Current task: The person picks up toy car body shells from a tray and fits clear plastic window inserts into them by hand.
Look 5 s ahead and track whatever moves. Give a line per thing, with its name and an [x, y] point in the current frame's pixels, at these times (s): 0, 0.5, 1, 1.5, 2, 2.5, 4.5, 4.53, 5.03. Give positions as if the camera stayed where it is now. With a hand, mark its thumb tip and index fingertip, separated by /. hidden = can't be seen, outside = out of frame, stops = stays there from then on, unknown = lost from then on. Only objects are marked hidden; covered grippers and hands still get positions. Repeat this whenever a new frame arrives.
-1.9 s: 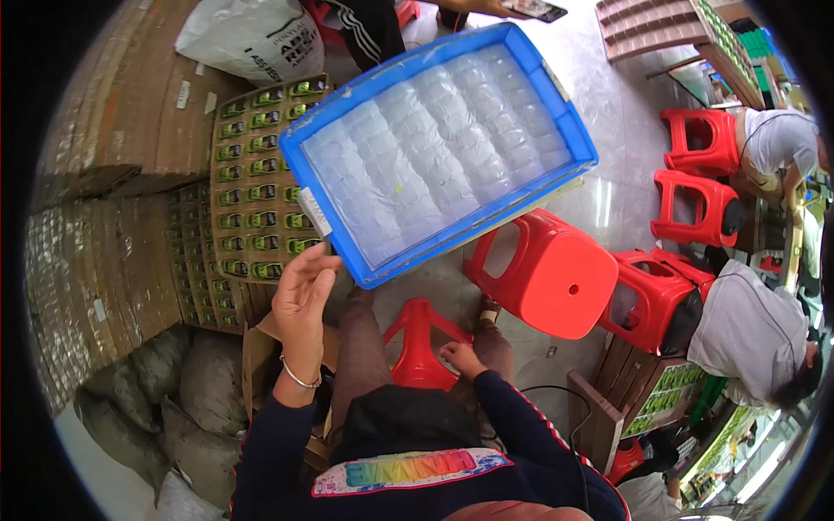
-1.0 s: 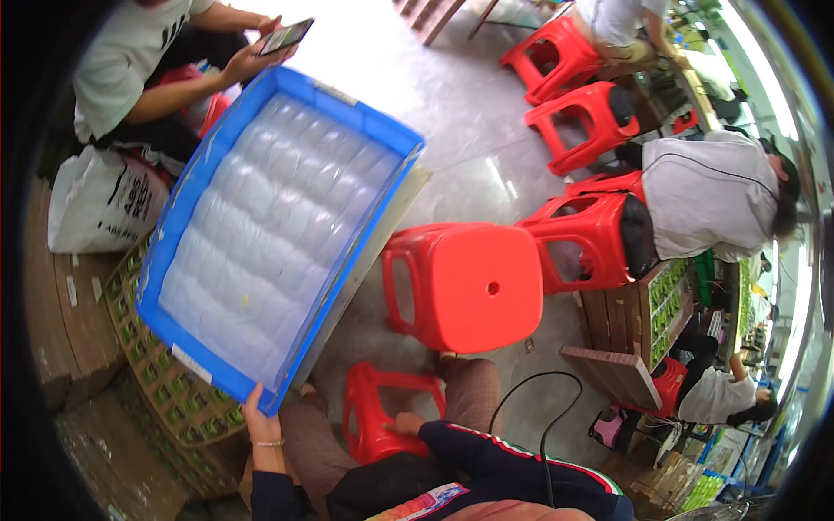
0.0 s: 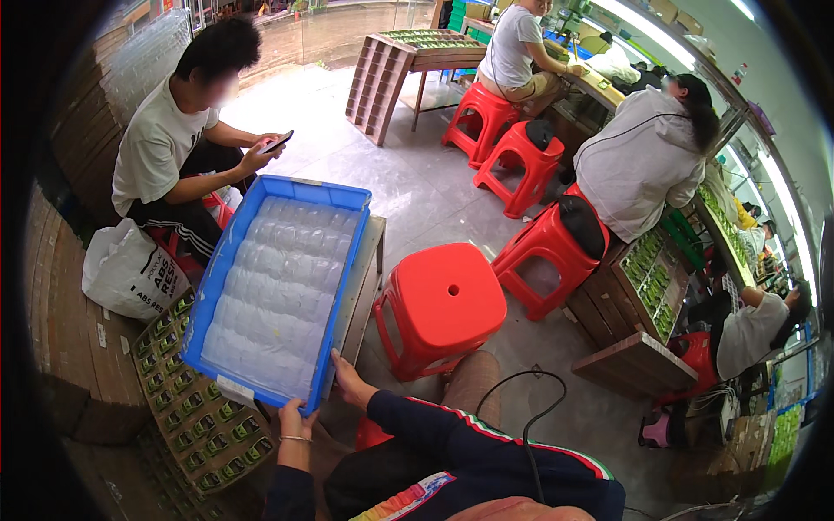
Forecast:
blue plastic crate: [278, 292] [303, 315] [311, 327] [318, 325] [323, 332] [314, 330] [307, 341] stops
green toy car body shell: [245, 427] [245, 427] [245, 427] [245, 427] [245, 427] [245, 427] [245, 427] [245, 427] [206, 435]
left hand: [301, 401]/[299, 392] [345, 434]/[358, 432] [257, 404]/[227, 389] [261, 410]/[262, 401] [274, 423]/[274, 414] [266, 403]/[268, 394] [245, 437]/[246, 432] [245, 438]/[245, 433] [212, 441]/[212, 439]
right hand: [333, 347]/[319, 356] [380, 349]/[368, 362] [388, 350]/[379, 357] [396, 349]/[386, 360] [400, 347]/[392, 358] [399, 350]/[385, 360] [356, 337]/[355, 333] [351, 333]/[350, 329] [338, 296]/[346, 278]

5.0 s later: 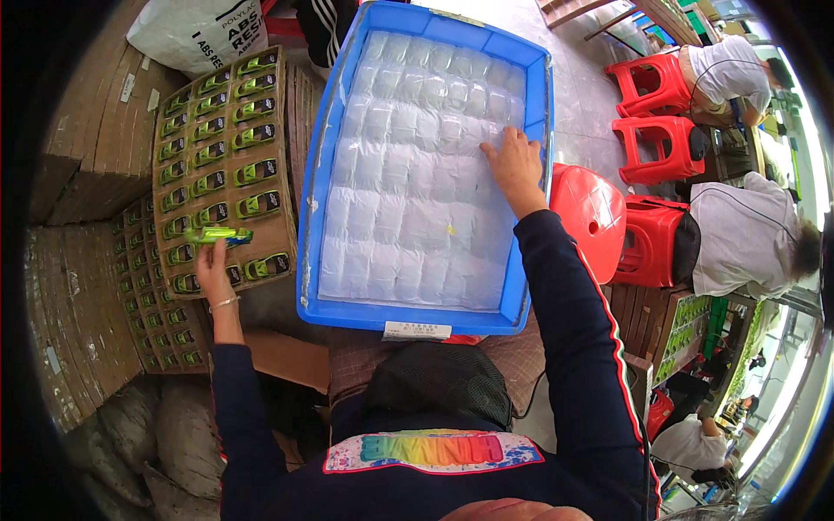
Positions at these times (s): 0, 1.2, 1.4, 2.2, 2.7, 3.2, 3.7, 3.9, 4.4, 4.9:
green toy car body shell: [218, 236] [427, 247] [436, 257] [484, 322] [492, 345] [491, 345] [488, 338] [493, 340] [496, 342] [500, 344]
clear plastic window insert: [502, 138] [495, 203] [501, 222] [521, 307] [525, 338] [506, 361] [491, 343] [495, 346] [497, 346] [503, 349]
left hand: [221, 243]/[220, 239] [394, 242]/[433, 220] [407, 253]/[441, 226] [471, 346]/[482, 272] [487, 377]/[492, 289] [485, 383]/[493, 286] [478, 369]/[478, 278] [486, 374]/[484, 278] [494, 378]/[486, 280] [495, 378]/[490, 284]
right hand: [487, 147]/[507, 135] [502, 212]/[503, 191] [515, 244]/[511, 213] [521, 339]/[535, 296] [530, 356]/[547, 337] [510, 380]/[524, 374] [505, 364]/[516, 356] [505, 369]/[519, 363] [507, 368]/[519, 366] [511, 370]/[523, 371]

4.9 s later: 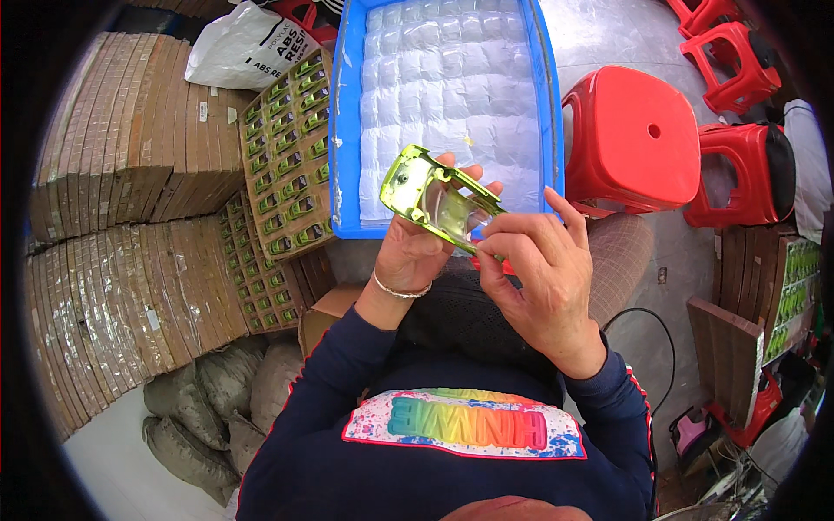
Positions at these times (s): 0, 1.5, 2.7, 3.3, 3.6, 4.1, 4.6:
green toy car body shell: [444, 203] [441, 204] [444, 198] [441, 195] [445, 195] [452, 189] [488, 173]
clear plastic window insert: [453, 211] [450, 213] [456, 208] [447, 202] [451, 202] [459, 196] [494, 179]
left hand: [444, 246]/[446, 152] [440, 245]/[446, 154] [440, 240]/[449, 153] [412, 216]/[447, 150] [413, 211]/[449, 149] [443, 219]/[447, 147] [480, 209]/[484, 131]
right hand: [489, 252]/[496, 247] [498, 257]/[492, 246] [496, 257]/[500, 249] [545, 232]/[549, 227] [536, 234]/[538, 223] [523, 250]/[526, 230] [507, 237]/[510, 208]

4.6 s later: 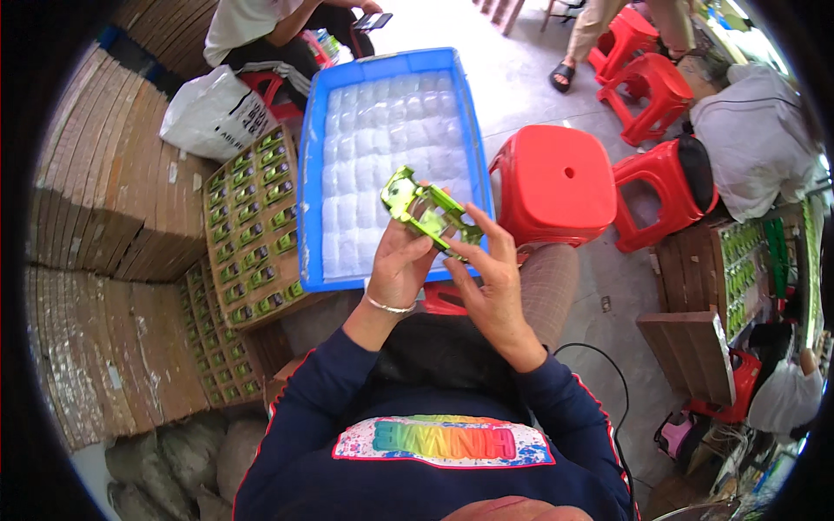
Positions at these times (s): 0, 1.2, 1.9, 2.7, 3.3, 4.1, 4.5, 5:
green toy car body shell: [431, 215] [420, 228] [439, 209] [433, 217] [386, 167] stops
clear plastic window insert: [437, 219] [441, 223] [445, 223] hidden hidden [401, 165] stops
left hand: [429, 239]/[426, 185] [428, 253]/[423, 201] [444, 246]/[430, 189] [446, 247]/[438, 200] [414, 191]/[435, 165] [391, 245]/[394, 226] [395, 248]/[400, 230] unknown
right hand: [451, 264]/[450, 239] [445, 256]/[436, 225] [455, 250]/[449, 217] [465, 250]/[458, 228] [549, 201]/[536, 183] [514, 246]/[505, 244] stops

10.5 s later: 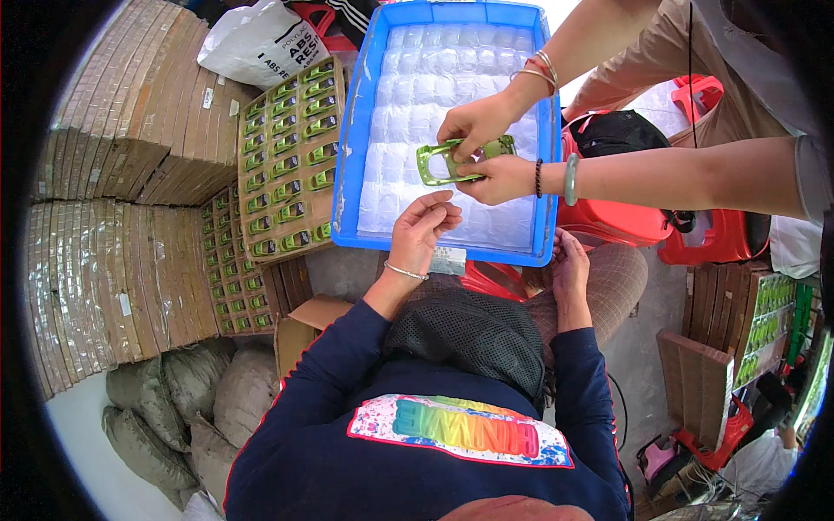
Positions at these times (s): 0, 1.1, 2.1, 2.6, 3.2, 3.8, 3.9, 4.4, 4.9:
left hand: [441, 210]/[448, 196] [415, 195]/[432, 172] [388, 140]/[389, 141] [349, 161]/[359, 160] [349, 201]/[363, 202] [336, 242]/[337, 242] [333, 239]/[328, 236] [339, 236]/[332, 225] [346, 237]/[339, 222]
right hand: [566, 235]/[557, 231] [566, 234]/[557, 230] [566, 233]/[558, 230] [571, 234]/[561, 228] [572, 232]/[561, 227] [577, 233]/[570, 229] [580, 234]/[574, 230] [591, 225]/[583, 223] [559, 213]/[557, 209]

